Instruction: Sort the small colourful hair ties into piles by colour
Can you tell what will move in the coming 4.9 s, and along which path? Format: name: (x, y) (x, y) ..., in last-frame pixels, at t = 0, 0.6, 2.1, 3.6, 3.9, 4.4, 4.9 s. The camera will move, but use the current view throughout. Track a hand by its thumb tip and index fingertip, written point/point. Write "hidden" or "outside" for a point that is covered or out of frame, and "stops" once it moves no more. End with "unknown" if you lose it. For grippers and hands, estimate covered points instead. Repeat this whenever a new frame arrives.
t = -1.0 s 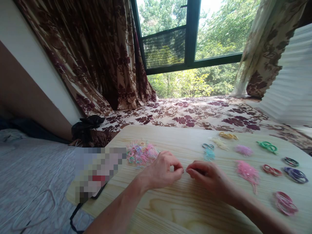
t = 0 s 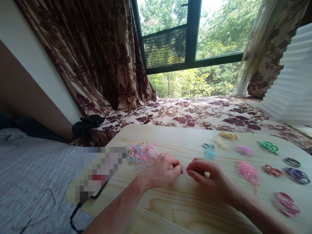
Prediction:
small pale yellow hair tie: (185, 171) (212, 148) hidden hidden hidden hidden hidden
small pale yellow hair tie: hidden hidden hidden (181, 163) (185, 166) (187, 162) (201, 152)
left hand: (181, 166)/(183, 174) (175, 156)/(177, 160) (158, 147)/(160, 149) (178, 161)/(180, 163) (181, 165)/(184, 168) (180, 163)/(184, 165) (173, 153)/(175, 157)
right hand: (188, 170)/(187, 175) (215, 149)/(213, 152) (198, 162)/(195, 167) (192, 164)/(186, 163) (191, 164)/(186, 161) (191, 163)/(189, 167) (204, 152)/(202, 154)

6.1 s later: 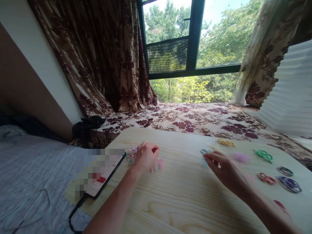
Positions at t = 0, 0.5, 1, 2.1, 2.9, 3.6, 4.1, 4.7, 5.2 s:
small lilac hair tie: hidden hidden hidden (182, 170) (184, 172) (183, 170) (188, 169) (244, 155) hidden
left hand: (157, 149)/(159, 151) (159, 155)/(162, 156) (159, 158)/(161, 162) (179, 170)/(181, 168) (174, 166)/(180, 169) (180, 169)/(180, 176) (178, 165)/(179, 170) (171, 157)/(172, 161) (168, 156)/(170, 159)
right hand: (207, 158)/(204, 159) (195, 168)/(191, 172) (195, 169)/(192, 174) (185, 170)/(182, 171) (186, 169)/(186, 177) (187, 168)/(186, 177) (191, 166)/(191, 173) (245, 155)/(244, 157) (245, 151)/(242, 150)

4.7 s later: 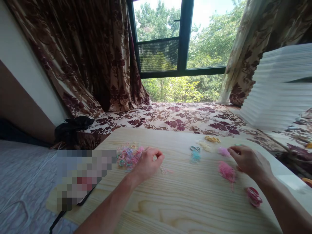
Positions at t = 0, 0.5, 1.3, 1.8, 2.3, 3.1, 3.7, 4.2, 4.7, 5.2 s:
small pink hair tie: (169, 172) (169, 172) (170, 172) (171, 169) (172, 168) (177, 168) (206, 155) (224, 162) hidden hidden
left hand: (162, 155)/(163, 159) (159, 154)/(160, 157) (170, 170)/(169, 169) (168, 166)/(170, 170) (169, 167)/(172, 169) (162, 162)/(165, 164) (162, 160)/(164, 164) (161, 159)/(163, 164) (160, 158)/(162, 162) (159, 158)/(162, 162)
right hand: (228, 149)/(227, 151) (228, 146)/(226, 145) (180, 167)/(177, 172) (180, 167)/(176, 170) (177, 170)/(174, 167) (179, 167)/(177, 173) (208, 155)/(206, 160) (231, 163)/(225, 165) (238, 181)/(235, 191) (226, 157)/(215, 156)

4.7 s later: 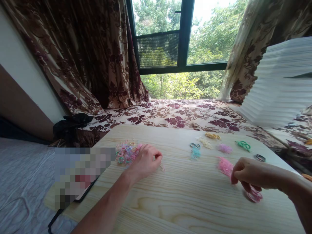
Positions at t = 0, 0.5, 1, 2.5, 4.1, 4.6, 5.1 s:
small pink hair tie: (162, 168) (162, 168) (162, 168) (170, 161) hidden hidden hidden
left hand: (160, 155)/(162, 159) (159, 154)/(161, 159) (159, 157)/(162, 160) (168, 159)/(168, 161) (157, 152)/(158, 156) (154, 153)/(156, 156) (156, 156)/(159, 158)
right hand: (239, 178)/(235, 187) (227, 154)/(216, 153) (191, 154)/(184, 153) (173, 163)/(171, 165) unknown

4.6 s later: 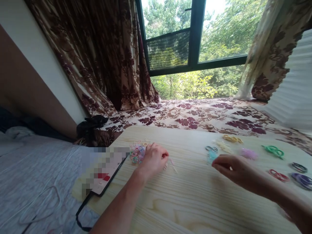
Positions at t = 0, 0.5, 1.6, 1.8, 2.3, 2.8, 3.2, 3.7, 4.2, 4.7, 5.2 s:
small pink hair tie: (172, 162) (172, 160) (186, 166) (188, 168) (192, 168) (201, 161) (247, 165) (257, 164) hidden hidden hidden
left hand: (166, 155)/(169, 158) (169, 159)/(172, 161) (183, 164)/(186, 168) (184, 166)/(187, 169) (190, 169)/(191, 169) (183, 159)/(185, 163) (175, 154)/(178, 157) (171, 152)/(173, 155) (172, 160)/(175, 163) (174, 166)/(177, 167) (175, 166)/(177, 169)
right hand: (214, 165)/(216, 171) (202, 172)/(202, 181) (193, 168)/(190, 167) (193, 169)/(191, 171) (194, 166)/(194, 171) (204, 161)/(202, 166) (249, 163)/(247, 170) (259, 161)/(257, 169) (197, 171)/(196, 179) (196, 170)/(195, 178) (196, 170)/(194, 177)

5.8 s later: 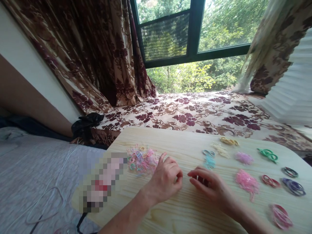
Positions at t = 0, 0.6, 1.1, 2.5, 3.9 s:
small pale yellow hair tie: (183, 177) (186, 177) (213, 156) hidden hidden
left hand: (179, 175)/(182, 179) (181, 175)/(183, 178) (174, 167)/(179, 167) (157, 156)/(160, 158) (157, 159)/(160, 161)
right hand: (191, 177)/(187, 178) (191, 177)/(187, 176) (217, 158)/(214, 159) (192, 175)/(189, 179) (192, 175)/(189, 178)

